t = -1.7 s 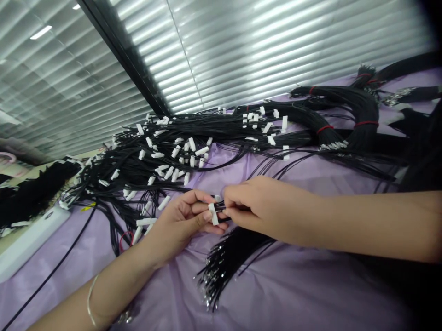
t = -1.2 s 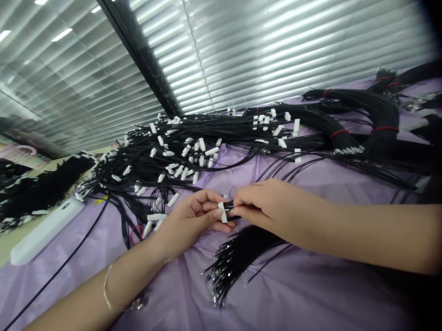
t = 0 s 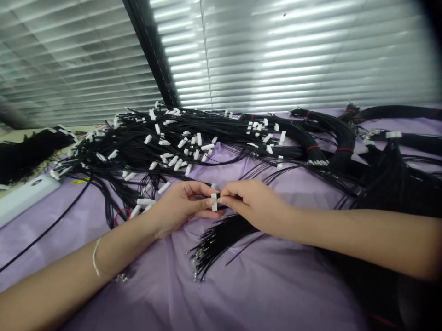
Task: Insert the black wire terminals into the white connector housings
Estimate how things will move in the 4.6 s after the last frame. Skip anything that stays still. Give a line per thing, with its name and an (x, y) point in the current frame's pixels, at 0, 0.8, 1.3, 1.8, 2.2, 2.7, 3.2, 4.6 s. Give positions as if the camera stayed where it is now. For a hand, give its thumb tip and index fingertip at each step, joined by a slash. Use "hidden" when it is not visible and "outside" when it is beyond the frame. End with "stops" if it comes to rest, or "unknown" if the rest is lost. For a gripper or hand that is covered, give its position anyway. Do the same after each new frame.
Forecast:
white connector housing with black wires: (214, 202) (212, 203) (211, 203) (210, 203) (211, 203) (211, 203) (214, 215) (213, 212)
black wire with metal terminal: hidden hidden hidden hidden (225, 237) (226, 236) (225, 216) (231, 211)
left hand: (220, 203)/(220, 198) (219, 201)/(221, 199) (217, 200)/(218, 199) (217, 200)/(218, 200) (217, 201)/(218, 201) (217, 201)/(218, 199) (220, 211)/(219, 209) (217, 211)/(217, 205)
right hand: (222, 199)/(225, 210) (226, 233)/(227, 235) (227, 244)/(229, 252) unknown

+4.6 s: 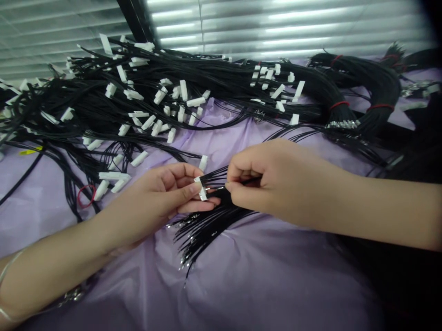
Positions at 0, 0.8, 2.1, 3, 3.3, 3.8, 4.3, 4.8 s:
white connector housing with black wires: (200, 188) (200, 188) (202, 191) (200, 184) (205, 180) (205, 185) (193, 177) (197, 173)
black wire with metal terminal: (224, 187) (223, 185) (216, 190) (215, 183) (218, 178) (218, 180) hidden hidden
left hand: (206, 186)/(206, 180) (205, 187)/(204, 182) (208, 188)/(207, 184) (214, 184)/(207, 179) (217, 182)/(208, 177) (217, 185)/(211, 181) (208, 177)/(201, 173) (205, 172)/(205, 168)
right hand: (235, 189)/(243, 200) (236, 187)/(242, 202) (221, 190)/(230, 204) (215, 182)/(218, 191) (215, 177)/(219, 188) (217, 178)/(222, 192) (225, 193)/(221, 194) (222, 202)/(223, 203)

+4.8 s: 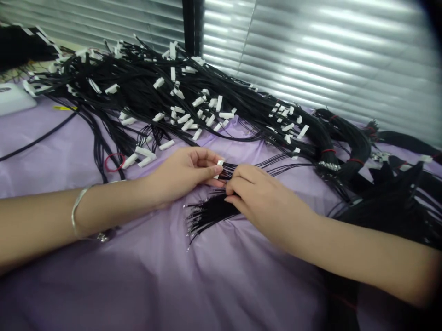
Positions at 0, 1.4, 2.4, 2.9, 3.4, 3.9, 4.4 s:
white connector housing with black wires: (218, 169) (216, 190) (215, 190) (216, 190) (216, 191) (216, 191) (221, 177)
left hand: (225, 170)/(226, 167) (219, 191)/(225, 186) (227, 193)/(225, 188) (224, 192)/(226, 189) (223, 190)/(225, 186) (226, 192)/(227, 190) (231, 178)/(229, 178)
right hand: (230, 197)/(230, 199) (244, 200)/(247, 210) (230, 199)/(234, 212) (243, 191)/(242, 200) (234, 193)/(235, 200) (230, 189)/(229, 202) (235, 194)/(236, 167)

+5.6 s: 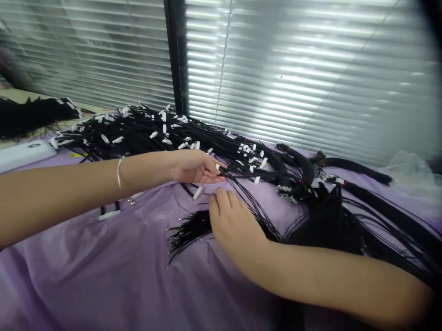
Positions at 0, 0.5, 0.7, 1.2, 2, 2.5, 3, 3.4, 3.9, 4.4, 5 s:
white connector housing with black wires: (218, 169) (221, 170) (217, 172) (215, 180) (214, 179) (209, 188) (206, 188) (196, 212) stops
black wire with metal terminal: hidden hidden hidden hidden hidden hidden (212, 221) (201, 220) (211, 209) (209, 211) (204, 212)
left hand: (220, 175)/(228, 168) (224, 180)/(231, 167) (223, 183)/(228, 169) (221, 186)/(224, 177) (221, 185)/(225, 178) (215, 194)/(218, 187) (212, 193)/(216, 186) (203, 216)/(211, 209) (199, 217)/(205, 211) (200, 215)/(205, 208) (202, 218)/(208, 211)
right hand: (220, 209)/(213, 196) (221, 214)/(218, 215) (217, 215)/(217, 216) (216, 216)/(216, 221) (216, 226)/(216, 233) (234, 189)/(230, 189) (215, 217)/(217, 223) (203, 220)/(201, 228) (215, 209)/(218, 220) (214, 212)/(216, 222) (205, 214)/(208, 228)

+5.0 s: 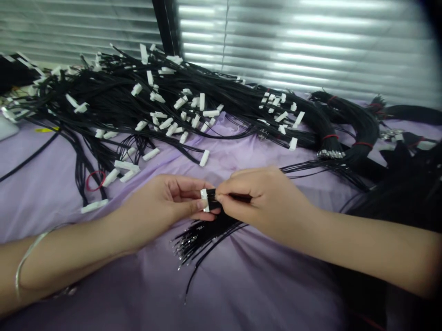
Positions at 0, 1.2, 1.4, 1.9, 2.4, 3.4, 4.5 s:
white connector housing with black wires: (205, 200) (206, 200) (205, 200) (200, 183) (202, 185) (204, 188) (205, 190)
black wire with metal terminal: hidden hidden hidden hidden (215, 213) (224, 187) (215, 185)
left hand: (218, 204)/(224, 193) (220, 206)/(229, 197) (219, 205)/(232, 197) (206, 187)/(216, 174) (210, 185)/(218, 173) (214, 190)/(223, 181) (216, 192)/(222, 183)
right hand: (221, 197)/(227, 215) (223, 197)/(220, 206) (222, 203)/(218, 205) (226, 207)/(227, 216) (218, 212)/(215, 219) (234, 191)/(236, 200) (216, 184)/(218, 195)

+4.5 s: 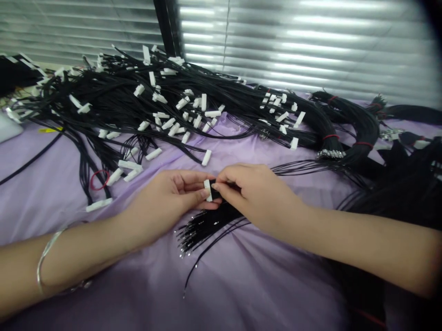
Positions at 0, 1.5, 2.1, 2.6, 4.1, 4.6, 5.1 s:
black wire with metal terminal: (218, 186) (220, 188) (232, 184) (231, 182) (222, 187) stops
right hand: (218, 184)/(220, 195) (221, 186)/(225, 201) (238, 185)/(242, 194) (238, 183)/(243, 193) (226, 187)/(228, 193) (226, 188)/(229, 195) (219, 185)/(230, 196)

